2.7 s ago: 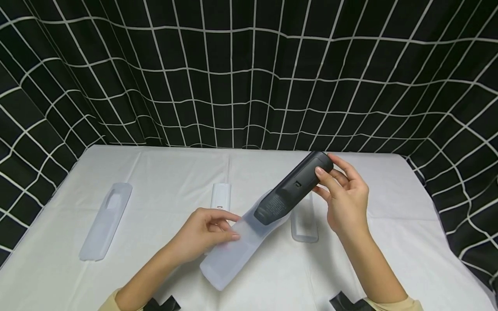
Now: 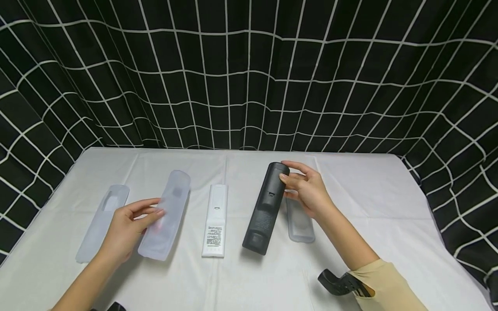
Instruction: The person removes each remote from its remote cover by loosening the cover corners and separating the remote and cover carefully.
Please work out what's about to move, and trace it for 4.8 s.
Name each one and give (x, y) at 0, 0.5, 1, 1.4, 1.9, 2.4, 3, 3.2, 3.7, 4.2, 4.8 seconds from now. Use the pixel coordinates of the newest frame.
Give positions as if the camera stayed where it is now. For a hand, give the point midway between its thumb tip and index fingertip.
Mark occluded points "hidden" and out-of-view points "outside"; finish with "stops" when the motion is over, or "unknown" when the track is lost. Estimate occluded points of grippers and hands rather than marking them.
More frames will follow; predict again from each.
black remote control: (267, 207) (261, 212) (257, 217) (258, 219) (259, 221) stops
long translucent remote cover: (166, 215) (155, 216) (149, 218) (147, 221) stops
left hand: (181, 201) (173, 202) (165, 205) (162, 209) (159, 214) (157, 215) (159, 212) (166, 209) (185, 203) (206, 196) (238, 189)
right hand: (289, 168) (280, 172) (274, 179) (273, 181) (270, 183) (270, 184) (273, 185) (275, 184) (286, 183) (297, 181) (306, 180)

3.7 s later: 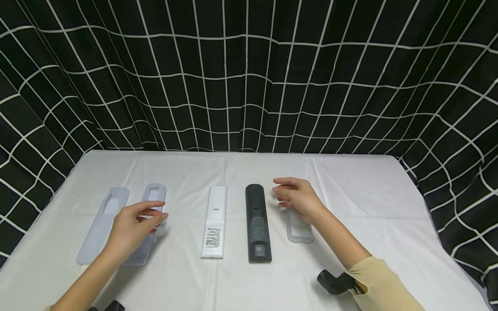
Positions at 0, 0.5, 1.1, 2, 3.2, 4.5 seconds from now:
left hand: (184, 204) (205, 198) (237, 190) (273, 184) (294, 188) (299, 184)
right hand: (284, 184) (296, 182) (304, 181) (312, 182) (312, 187) (316, 183)

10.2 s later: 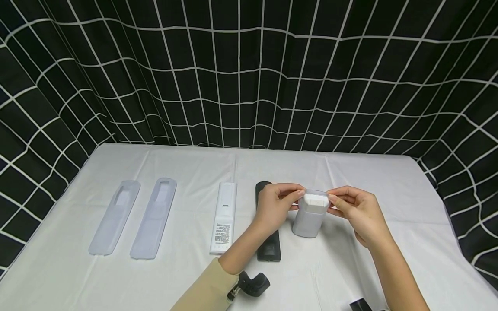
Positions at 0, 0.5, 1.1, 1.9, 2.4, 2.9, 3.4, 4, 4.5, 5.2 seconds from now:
short white remote control: (311, 214) (311, 215) (313, 214) (313, 215) (316, 211) (315, 208) (316, 203) (314, 199) (310, 193) (309, 192)
short translucent remote cover: (310, 217) (310, 217) (311, 217) (312, 217) (314, 214) (312, 210) (313, 206) (311, 200) (307, 194) (306, 193)
left hand: (311, 188) (311, 188) (312, 188) (313, 189) (314, 189) (315, 191) (315, 193) (314, 195) (305, 188) (301, 183)
right hand: (328, 193) (328, 192) (329, 190) (322, 198) (327, 192) (331, 189) (333, 187) (334, 183) (334, 185) (334, 190)

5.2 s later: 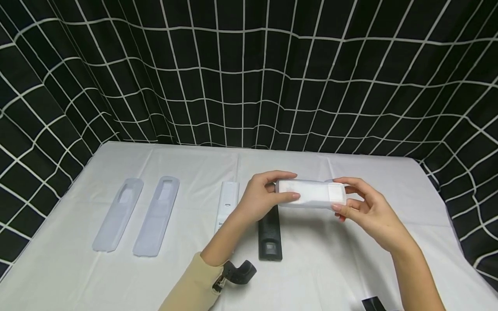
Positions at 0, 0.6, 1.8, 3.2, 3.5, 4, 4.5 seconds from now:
left hand: (304, 183) (292, 180) (286, 178) (279, 176) (280, 175) (283, 174) (286, 176)

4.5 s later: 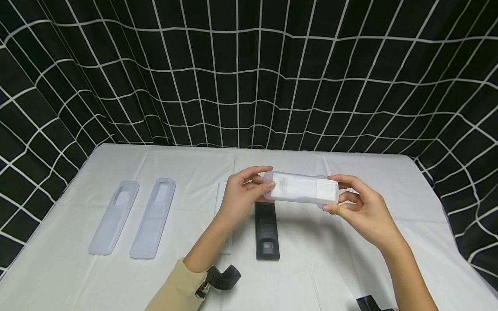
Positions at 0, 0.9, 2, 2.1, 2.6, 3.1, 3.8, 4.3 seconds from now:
short white remote control: (305, 189) (308, 190) (312, 189) (313, 189) (315, 187) (318, 186) (318, 188) (315, 190)
short translucent remote cover: (298, 188) (298, 189) (295, 188) (295, 188) (293, 186) (291, 185) (293, 192) (292, 201)
left hand: (282, 176) (282, 177) (278, 176) (277, 176) (275, 174) (273, 173) (284, 180) (290, 186)
right hand: (331, 190) (335, 190) (339, 190) (339, 190) (341, 188) (343, 187) (340, 177) (338, 178)

